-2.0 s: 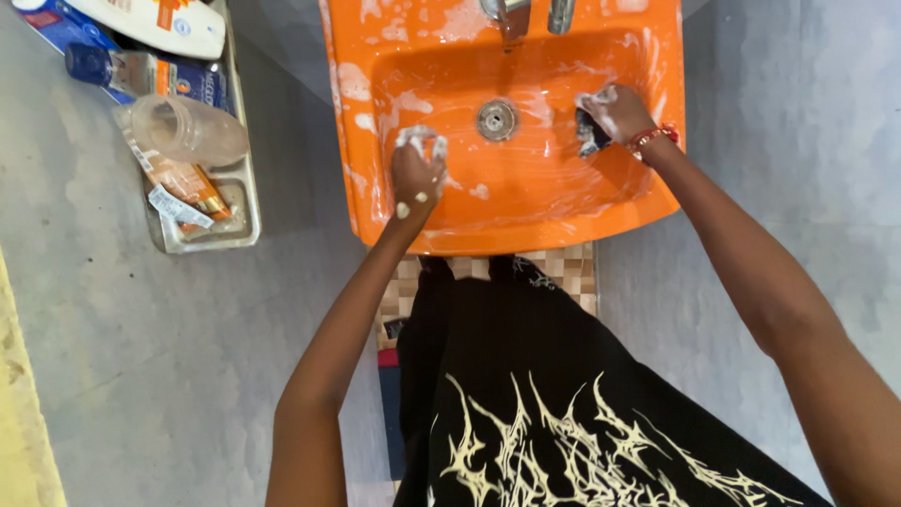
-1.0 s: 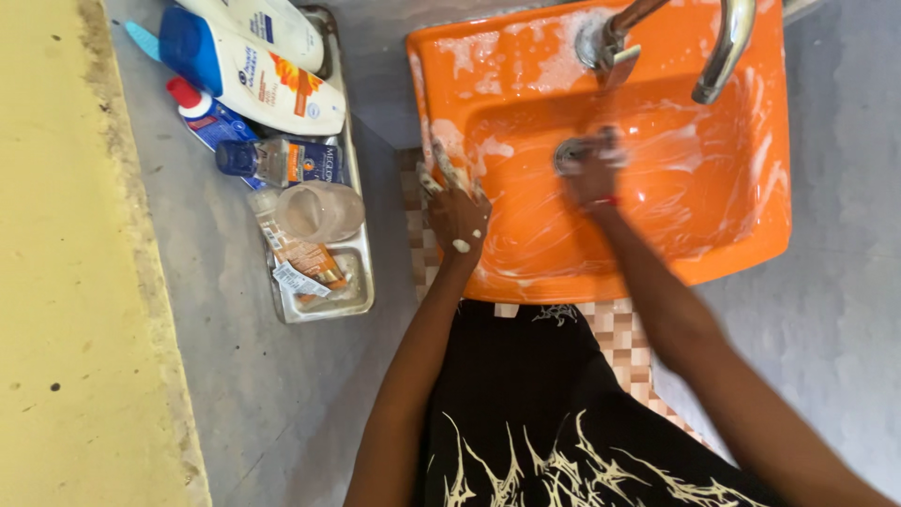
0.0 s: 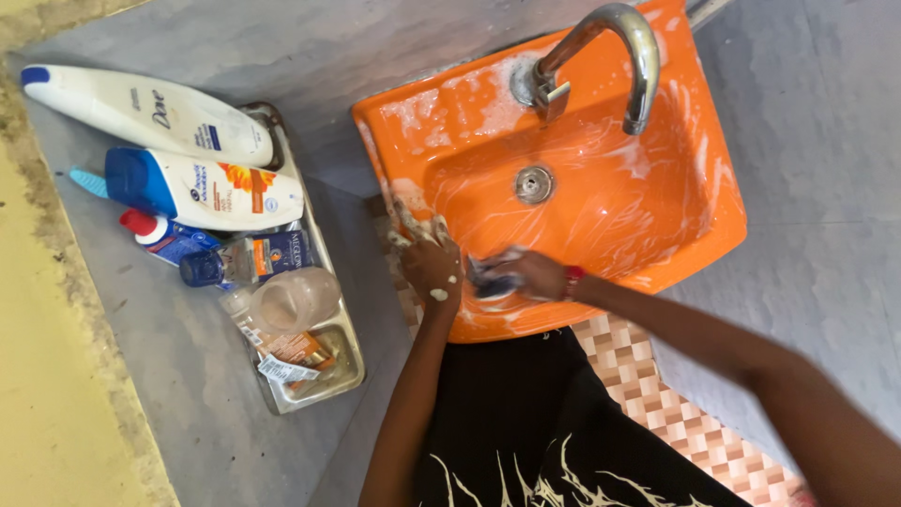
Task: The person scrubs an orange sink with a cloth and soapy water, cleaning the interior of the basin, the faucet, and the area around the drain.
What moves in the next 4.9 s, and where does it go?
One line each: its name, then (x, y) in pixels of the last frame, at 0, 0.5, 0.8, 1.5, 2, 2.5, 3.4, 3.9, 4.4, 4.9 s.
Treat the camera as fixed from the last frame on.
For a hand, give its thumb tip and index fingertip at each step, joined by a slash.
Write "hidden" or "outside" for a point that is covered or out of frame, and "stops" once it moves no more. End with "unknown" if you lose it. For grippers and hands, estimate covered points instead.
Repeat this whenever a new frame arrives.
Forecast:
dark soapy cloth: (491, 277) (541, 174) (472, 254) (459, 228) (589, 199) (547, 271) (395, 137) (400, 159) (479, 74) (444, 119)
left hand: (440, 223)/(394, 207) (441, 219)/(394, 207) (437, 225)/(413, 231) (434, 222)/(395, 211) (433, 224)/(391, 226) (450, 266)/(426, 279) (430, 257)/(423, 253) (412, 248)/(402, 251) (435, 202)/(384, 207) (438, 193)/(381, 199)
right hand: (517, 286)/(487, 277) (532, 168)/(531, 150) (461, 263)/(451, 255) (462, 250)/(462, 215) (585, 191)/(585, 169) (549, 272)/(536, 268) (404, 171)/(398, 138) (408, 198)/(394, 178) (462, 102)/(473, 76) (434, 147)/(429, 121)

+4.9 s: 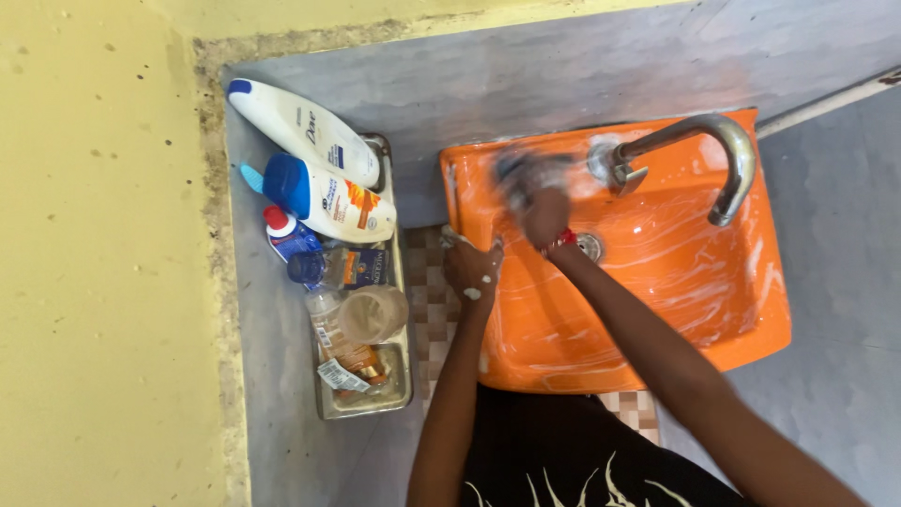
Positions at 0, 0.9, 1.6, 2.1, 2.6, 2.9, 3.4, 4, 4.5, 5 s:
dark soapy cloth: (521, 172) (592, 193) (611, 184) (702, 159) (643, 147) (644, 138) (644, 125) (682, 124) (651, 144) (759, 206)
curved chrome faucet spout: (717, 127) (717, 127) (717, 127) (742, 94) (744, 92) (753, 97) (728, 97) (695, 104) stops
left hand: (500, 235)/(446, 229) (499, 232)/(446, 223) (622, 182)/(581, 132) (722, 97)/(725, 88) (694, 120)/(667, 88) (765, 130)/(726, 100) (709, 145)/(716, 99) (570, 186)/(518, 174) (506, 218)/(466, 180) (509, 210)/(469, 177)
right hand: (505, 194)/(507, 171) (599, 226)/(594, 191) (605, 190)/(618, 171) (703, 177)/(708, 154) (642, 156)/(649, 128) (611, 198)/(609, 172) (627, 137)/(623, 122) (660, 156)/(674, 126) (651, 173)/(647, 143) (748, 224)/(776, 193)

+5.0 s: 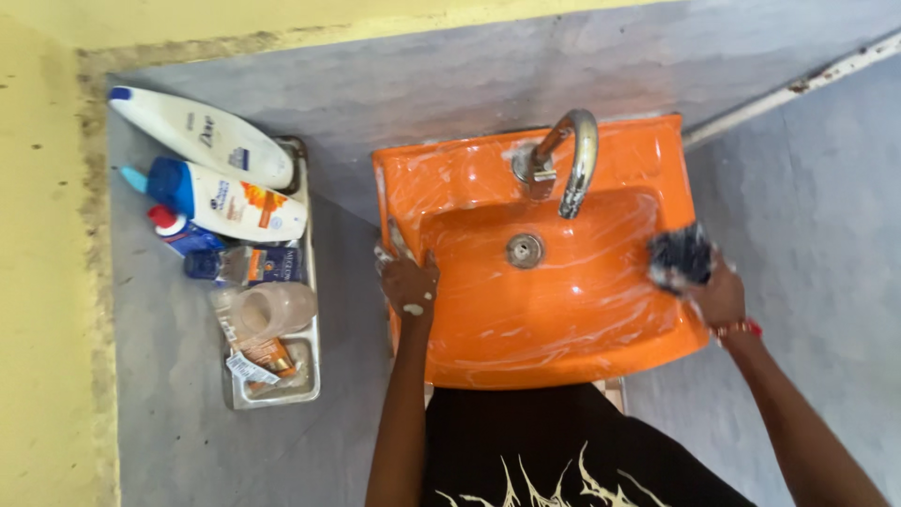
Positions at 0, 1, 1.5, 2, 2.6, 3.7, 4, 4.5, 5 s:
dark soapy cloth: (680, 258) (639, 330) (499, 335) (435, 293) (502, 298) (456, 327) (456, 314) (466, 319) (476, 324)
left hand: (431, 252)/(387, 221) (421, 270)/(385, 259) (413, 262)/(375, 242) (404, 263)/(377, 250) (413, 262)/(376, 246) (439, 287)/(476, 302) (442, 283)/(472, 282) (455, 283)/(483, 286) (459, 288)/(483, 285)
right hand: (668, 275)/(697, 245) (596, 344)/(627, 319) (516, 352)/(504, 320) (398, 337)/(408, 306) (481, 307)/(490, 284) (458, 343)/(443, 328) (443, 348)/(443, 325) (464, 337)/(463, 324) (477, 348)/(472, 334)

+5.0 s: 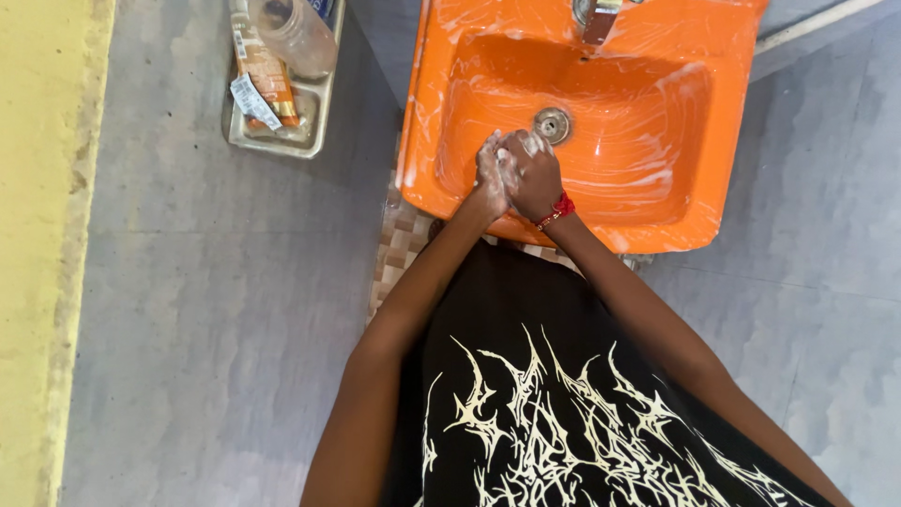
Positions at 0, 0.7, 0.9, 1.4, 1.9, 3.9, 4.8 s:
dark soapy cloth: (504, 159) (515, 164) (515, 157) (520, 157) (522, 152) (599, 138) (479, 160)
left hand: (493, 134)/(518, 137) (494, 132)/(528, 135) (494, 130)/(531, 132) (492, 134)/(524, 129) (503, 127)/(529, 128) (446, 82)/(419, 40) (441, 76)/(413, 54)
right hand: (504, 159)/(502, 146) (514, 158)/(514, 145) (518, 158)/(515, 141) (520, 155)/(518, 136) (524, 142)/(522, 127) (581, 139)/(600, 135) (461, 166)/(480, 147)

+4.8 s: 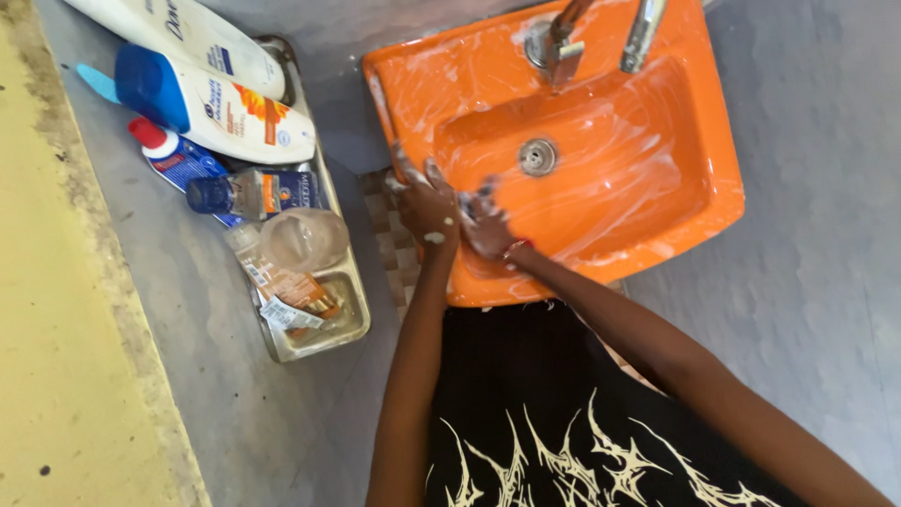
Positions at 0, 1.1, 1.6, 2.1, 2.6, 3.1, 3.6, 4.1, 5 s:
dark soapy cloth: (480, 204) (698, 210) (499, 267) (716, 201) (494, 248) (444, 148) (464, 173) (543, 209) (635, 177)
left hand: (431, 161)/(392, 148) (456, 213)/(402, 194) (476, 222)/(417, 221) (480, 227)/(428, 234) (453, 242)/(423, 234) (423, 249)/(429, 219) (467, 220)/(450, 214) (501, 237)/(531, 206) (636, 179)/(604, 169)
right hand: (465, 218)/(473, 189) (677, 227)/(680, 216) (489, 280)/(486, 254) (701, 243)/(680, 195) (494, 287)/(490, 224) (428, 132)/(466, 132) (461, 164)/(470, 151) (537, 162)/(526, 192) (672, 142)/(618, 168)

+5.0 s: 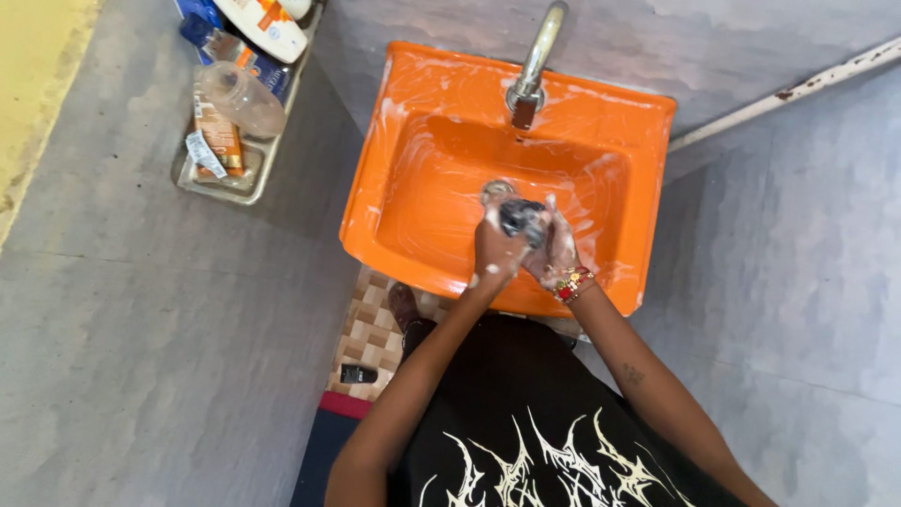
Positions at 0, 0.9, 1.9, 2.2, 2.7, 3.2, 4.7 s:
dark soapy cloth: (524, 220) (492, 235) (512, 231) (523, 238) (526, 233) (515, 230) (519, 257)
left hand: (523, 221)/(509, 210) (475, 214)/(484, 216) (498, 236)/(499, 231) (487, 235)/(487, 227) (517, 244)/(505, 230) (525, 238)/(508, 234) (494, 251)/(506, 245)
right hand: (552, 197)/(511, 205) (516, 252)/(520, 224) (521, 233)/(534, 223) (526, 245)/(538, 216) (539, 236)/(552, 219) (526, 244)/(523, 220) (521, 231)/(525, 229)

